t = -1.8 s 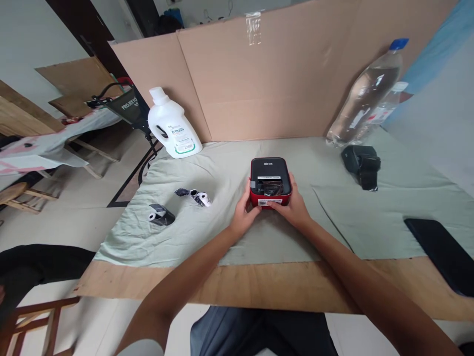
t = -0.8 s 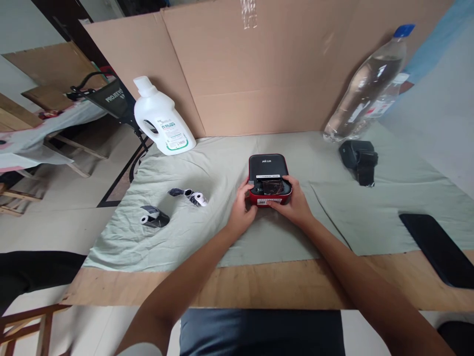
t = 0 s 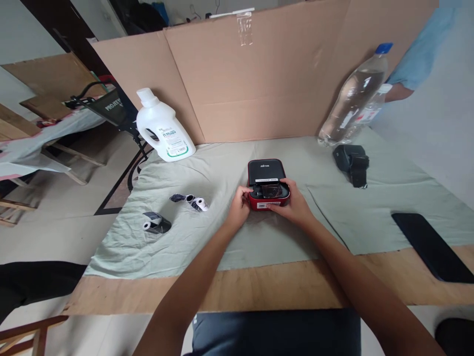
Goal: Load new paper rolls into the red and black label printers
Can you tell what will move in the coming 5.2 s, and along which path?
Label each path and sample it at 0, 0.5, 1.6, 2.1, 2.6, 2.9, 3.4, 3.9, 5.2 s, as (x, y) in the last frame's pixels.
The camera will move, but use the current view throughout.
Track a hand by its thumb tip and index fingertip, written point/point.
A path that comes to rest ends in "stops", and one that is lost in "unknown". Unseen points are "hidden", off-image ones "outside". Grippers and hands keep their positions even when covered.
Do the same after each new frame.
black paper roll with white core: hidden (267, 187) (249, 159) (182, 169) (179, 176) (184, 181) stops
black paper roll with white core: (156, 224) (156, 224) (156, 224) (156, 224) (156, 224) (152, 219) (188, 215) (259, 187) (267, 192)
left hand: (248, 202)/(252, 193) (248, 205)/(254, 189) (248, 207)/(256, 187) (258, 205)/(257, 187) (249, 203)/(254, 187) (248, 206)/(256, 186) (250, 203)/(256, 183) unknown
right hand: (267, 205)/(278, 181) (283, 157)/(279, 146) (253, 163)/(252, 161) (177, 166)/(181, 168) (175, 180)/(179, 169) (146, 229)/(152, 225) (192, 216)/(192, 212) (264, 181)/(262, 179) (285, 151)/(284, 141)

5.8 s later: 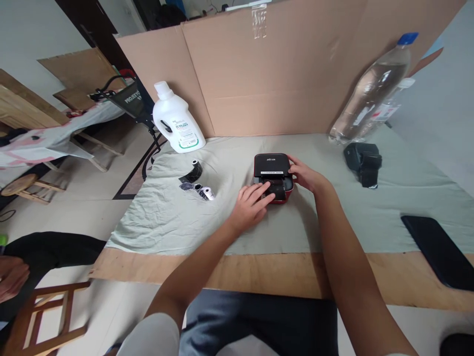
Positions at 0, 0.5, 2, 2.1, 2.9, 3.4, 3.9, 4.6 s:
red label printer with black lid: (273, 177) (273, 178) (272, 179) (272, 178) (273, 177) (256, 168) (191, 154) (192, 155)
black paper roll with white core: (193, 171) (193, 171) (168, 183) (166, 186) (167, 192) (168, 196) stops
left hand: (262, 205)/(271, 196) (255, 200)/(260, 188) (171, 178)/(171, 170) (168, 180)/(167, 172) (190, 189)/(187, 184) (243, 170)/(246, 174) (178, 153)/(179, 160) (181, 170)/(187, 170)
right hand: (287, 173)/(281, 157) (288, 174)/(279, 161) (287, 174)/(278, 162) (287, 174)/(278, 162) (288, 172)/(284, 166) (258, 190)/(260, 173) (194, 165)/(197, 147) (261, 165)/(263, 154)

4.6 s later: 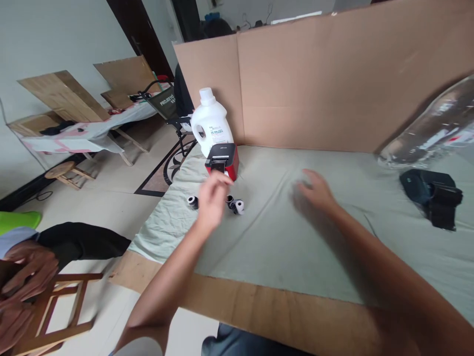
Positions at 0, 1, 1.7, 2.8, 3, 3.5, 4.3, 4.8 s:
small black label printer: (431, 192) (330, 196) (311, 207) stops
left hand: (222, 182)/(229, 184) (276, 262)/(283, 242) (277, 264)/(283, 243) (296, 200)/(295, 194) (296, 200)/(295, 196) (297, 201)/(294, 198) (299, 202)/(304, 195) (296, 198)/(301, 190)
right hand: (298, 183)/(299, 170) (318, 206)/(340, 187) (298, 212)/(322, 197) (327, 201)/(320, 191) (327, 200)/(322, 191) (328, 201)/(321, 192) (327, 201)/(317, 194) (328, 201)/(316, 193)

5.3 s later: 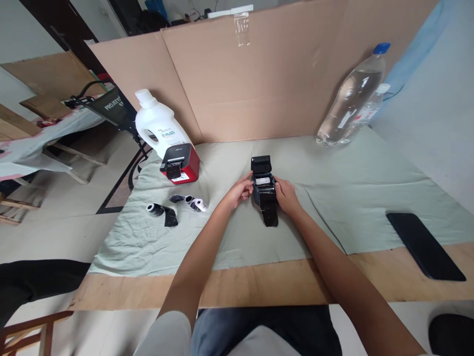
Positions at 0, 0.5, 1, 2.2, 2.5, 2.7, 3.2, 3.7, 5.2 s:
black paper roll with white core: (157, 210) (157, 210) (157, 210) (157, 210) (157, 210) (157, 210) (149, 199) (251, 189) (265, 190)
black paper roll with white core: (263, 182) (263, 182) (265, 181) (167, 240) (184, 229) (186, 233) stops
left hand: (254, 184)/(254, 173) (257, 178)/(262, 173) (264, 184)/(268, 177) (176, 240)/(168, 231) (191, 233)/(185, 219) (186, 228)/(162, 214) (154, 198)/(154, 194) (251, 197)/(251, 197) (271, 208)/(272, 197)
right hand: (276, 182)/(270, 177) (275, 183)/(270, 177) (276, 183)/(270, 177) (277, 183)/(273, 177) (277, 183)/(273, 177) (277, 183)/(273, 178) (275, 183)/(273, 175) (252, 197)/(247, 189) (266, 167)/(266, 158)

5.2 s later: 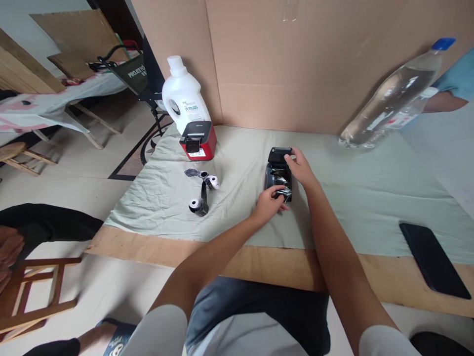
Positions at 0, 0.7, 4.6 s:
red label printer with black lid: (198, 140) (198, 140) (285, 174)
small black label printer: (278, 177) (278, 180) (372, 165)
left hand: (283, 197)/(286, 187) (284, 198)/(288, 192) (269, 179)/(266, 169)
right hand: (284, 156)/(286, 149) (281, 173)/(287, 165) (297, 183)/(301, 165)

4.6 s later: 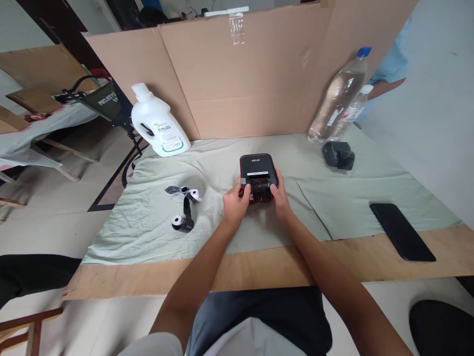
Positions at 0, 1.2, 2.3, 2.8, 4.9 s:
red label printer with black lid: (258, 178) (252, 179) (247, 180) (239, 184) (243, 174)
black paper roll with white core: hidden hidden (255, 177) (227, 151) (161, 179)
black paper roll with white core: (182, 222) (182, 222) (182, 222) (182, 222) (217, 189)
left hand: (247, 184)/(243, 175) (242, 180)/(238, 184) (245, 182)/(249, 178) (246, 183)/(247, 172) unknown
right hand: (271, 184)/(274, 166) (270, 184)/(266, 174) (257, 173)/(255, 175) (230, 154)/(223, 138) (221, 187)/(233, 181)

